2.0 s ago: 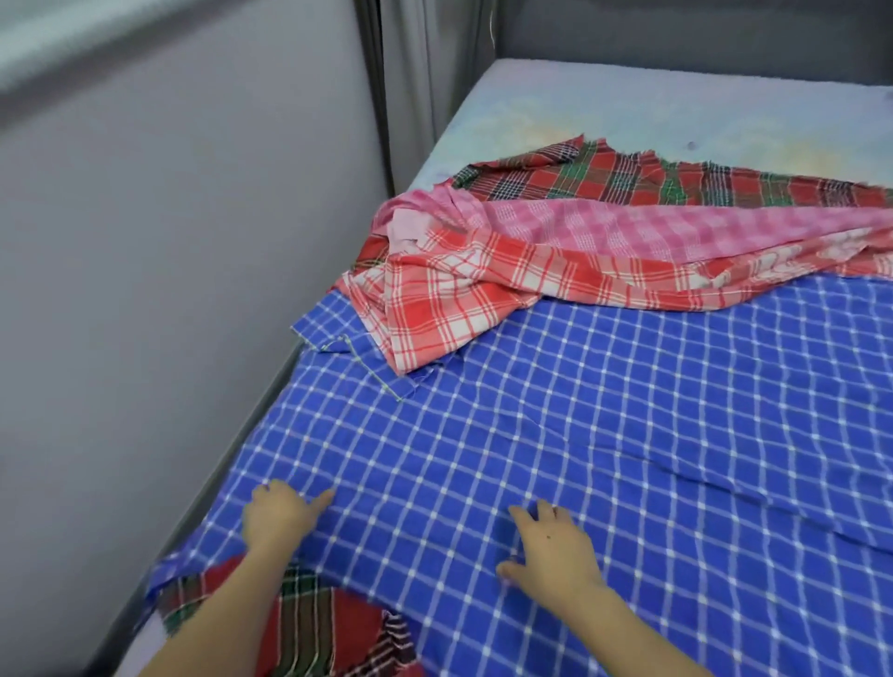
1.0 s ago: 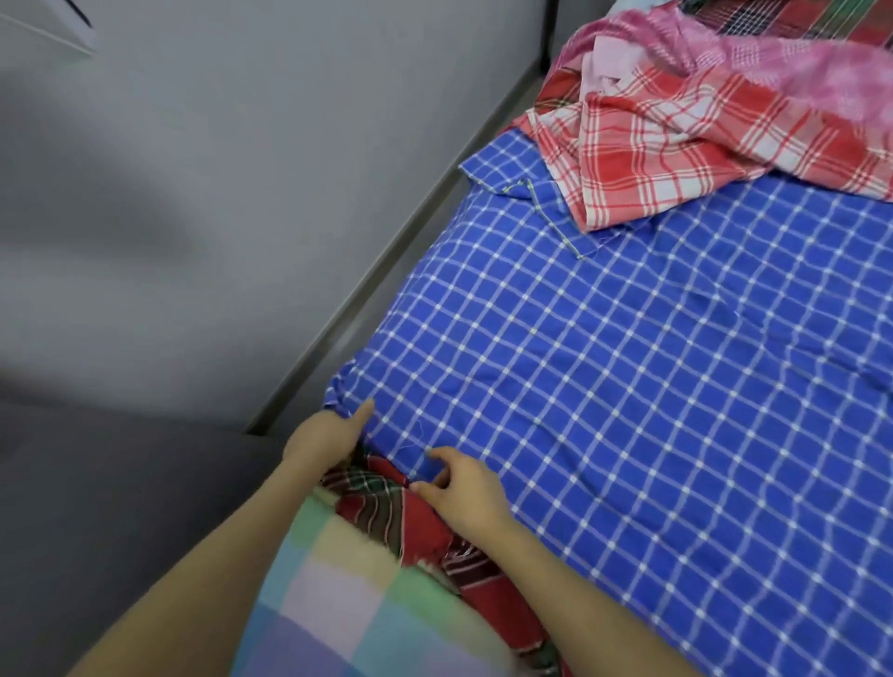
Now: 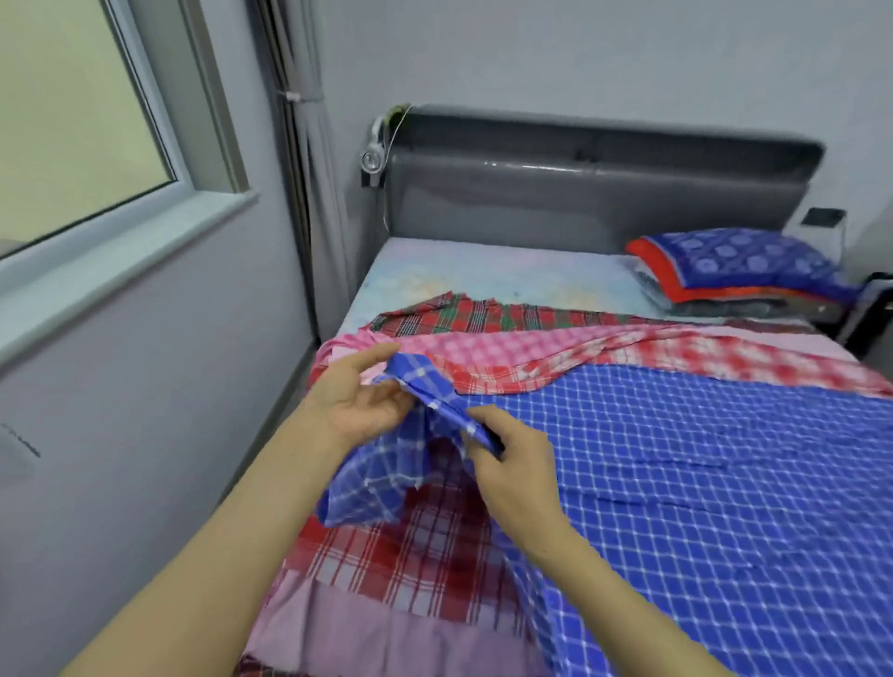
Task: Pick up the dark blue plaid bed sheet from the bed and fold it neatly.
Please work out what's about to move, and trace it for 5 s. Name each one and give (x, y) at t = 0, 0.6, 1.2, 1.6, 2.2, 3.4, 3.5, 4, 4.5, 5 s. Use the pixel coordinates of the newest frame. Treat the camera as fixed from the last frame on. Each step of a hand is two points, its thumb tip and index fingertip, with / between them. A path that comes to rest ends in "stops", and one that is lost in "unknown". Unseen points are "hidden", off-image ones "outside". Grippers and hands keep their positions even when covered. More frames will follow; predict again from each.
dark blue plaid bed sheet: (670, 489) outside outside outside outside outside outside outside outside outside
left hand: (416, 359)/(417, 366) (800, 312)/(847, 308) outside outside outside outside outside outside outside outside
right hand: (464, 437)/(450, 436) outside outside outside outside outside outside outside outside outside

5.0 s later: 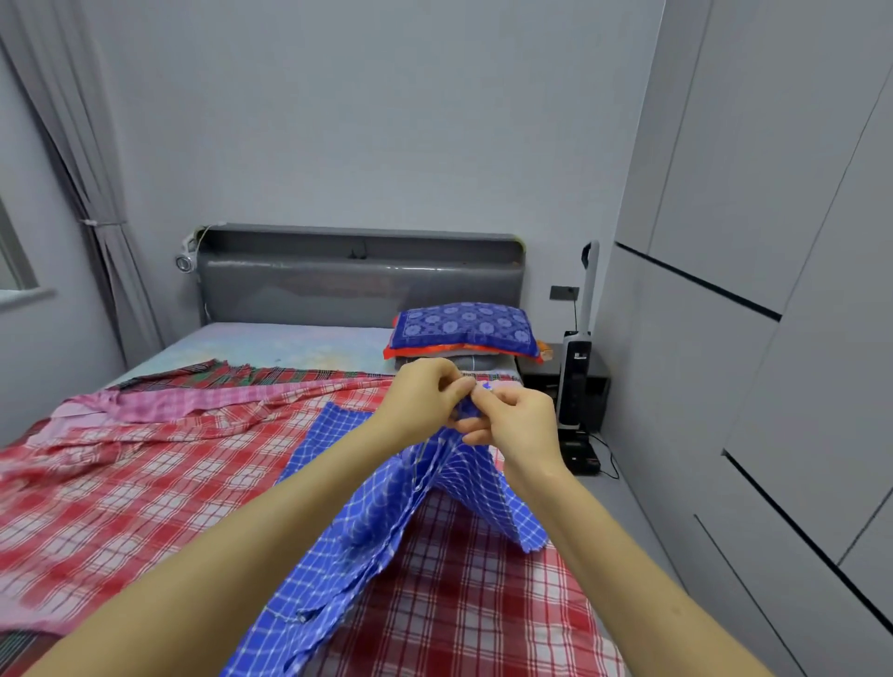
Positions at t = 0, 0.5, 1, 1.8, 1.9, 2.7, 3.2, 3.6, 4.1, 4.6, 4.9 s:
dark blue plaid bed sheet: (377, 516) (376, 522) (360, 563) (337, 421) (320, 401) (364, 445) (362, 461) (395, 493) (370, 602) (392, 505) (349, 464)
left hand: (469, 374)/(464, 395) (451, 388)/(457, 397) (455, 434)/(453, 429) (384, 269)/(364, 250) (376, 228)/(355, 213) (329, 394)/(322, 408) (324, 428)/(319, 445) (354, 371)/(333, 385) (395, 408)/(381, 412) (326, 372)/(308, 390) (280, 277)/(260, 301)
right hand: (476, 387)/(462, 408) (492, 398)/(485, 414) (469, 397)/(456, 419) (360, 313)/(363, 279) (354, 269)/(351, 249) (385, 165)/(376, 167) (457, 146)/(460, 153) (565, 297)/(560, 298) (370, 432)/(373, 411) (326, 261)/(354, 270) (296, 212)/(334, 229)

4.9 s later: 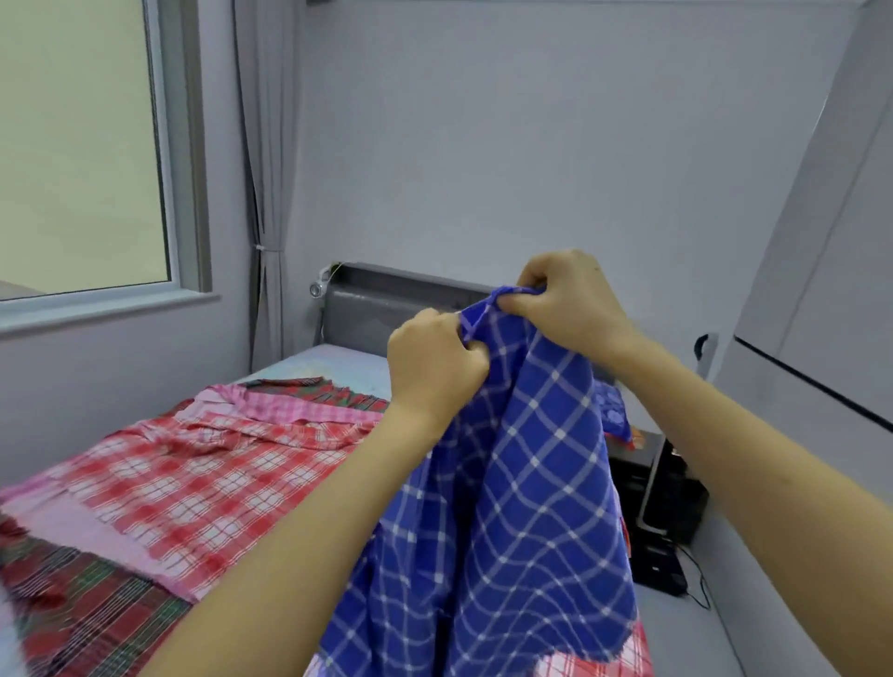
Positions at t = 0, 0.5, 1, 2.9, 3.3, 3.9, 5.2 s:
dark blue plaid bed sheet: (502, 510) (493, 530) (495, 636) (316, 426) (299, 595) (316, 617) outside
left hand: (469, 337)/(455, 355) (347, 416)/(348, 420) (301, 428)/(322, 424) (149, 399)/(161, 400) unknown
right hand: (499, 290)/(524, 307) (590, 315)/(602, 338) (645, 507)/(655, 511) (472, 551)/(450, 521) outside outside outside

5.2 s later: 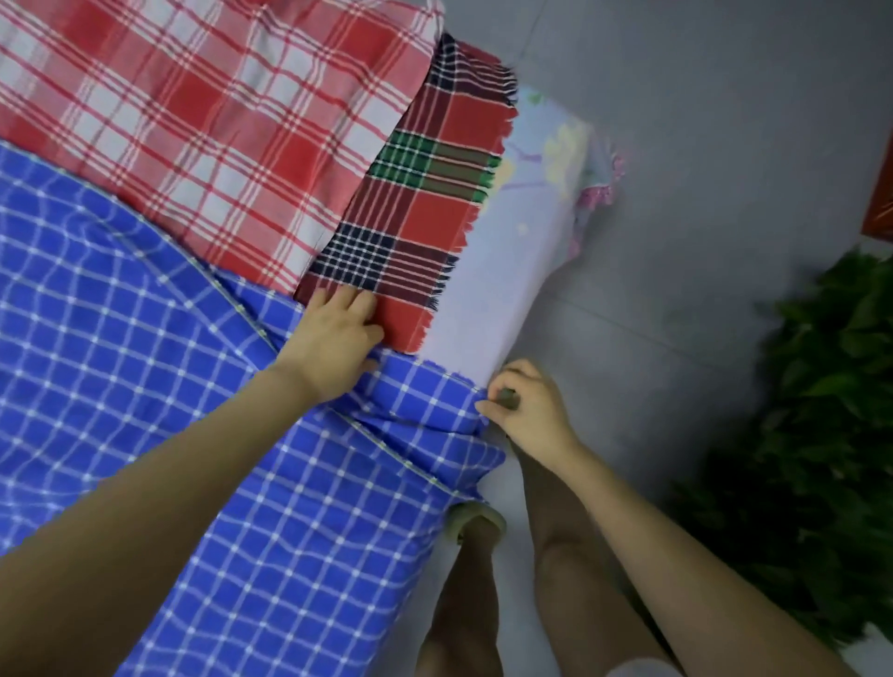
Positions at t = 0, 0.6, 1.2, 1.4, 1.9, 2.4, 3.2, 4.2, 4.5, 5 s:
dark blue plaid bed sheet: (181, 405) (236, 479) (205, 522) (203, 591) (256, 472) (268, 444) (97, 433) outside outside outside
left hand: (351, 385)/(357, 349) (366, 360)/(380, 354) (304, 421)/(307, 406) (206, 635)/(190, 588) (303, 315)/(298, 298) (296, 312)/(294, 292) (74, 295)/(65, 294) outside outside outside
right hand: (477, 402)/(493, 401) (511, 394)/(521, 406) (465, 505)/(460, 496) (501, 674)/(495, 671) (533, 396)/(530, 396) (511, 369)/(508, 371) (313, 272)/(316, 273) outside outside outside

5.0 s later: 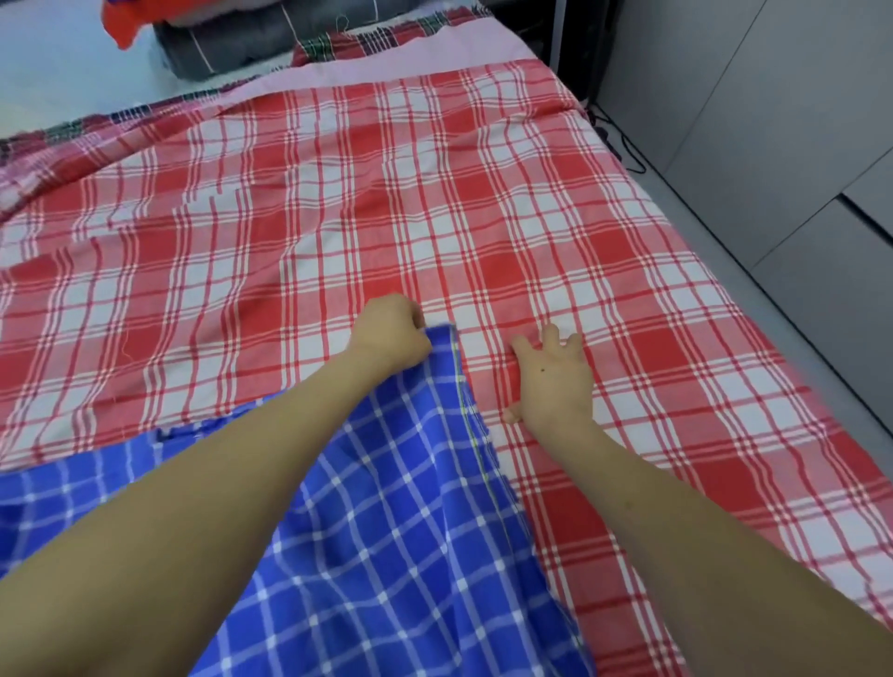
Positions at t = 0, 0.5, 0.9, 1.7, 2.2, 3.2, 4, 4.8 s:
dark blue plaid bed sheet: (370, 530) outside hidden hidden outside hidden hidden hidden
left hand: (415, 344)/(415, 342) (448, 279)/(414, 273) unknown
right hand: (509, 407)/(517, 338) (489, 438)/(512, 404) (560, 564)/(710, 664) outside outside unknown

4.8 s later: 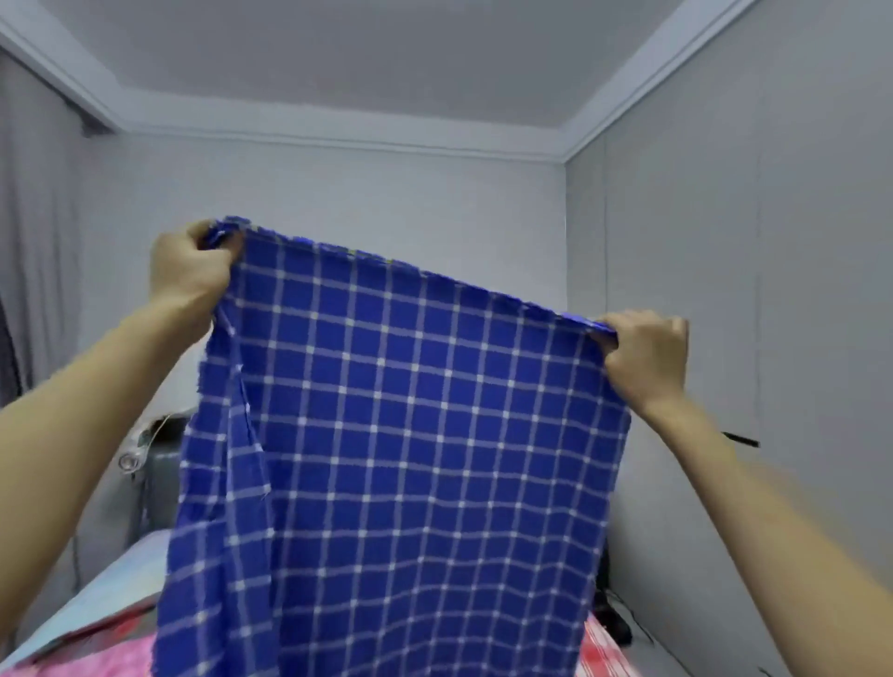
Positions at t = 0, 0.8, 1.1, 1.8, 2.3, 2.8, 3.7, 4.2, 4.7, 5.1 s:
dark blue plaid bed sheet: (405, 475) (430, 467) (405, 521) (354, 417) (336, 391) outside outside outside outside outside
left hand: (241, 235)/(243, 247) (237, 271)/(232, 280) (261, 364)/(258, 371) (238, 308)/(241, 309) unknown
right hand: (610, 328)/(608, 338) (571, 263)/(588, 275) (524, 392)/(536, 392) (459, 313)/(453, 312) (470, 302)/(466, 295) (556, 675)/outside outside outside outside outside

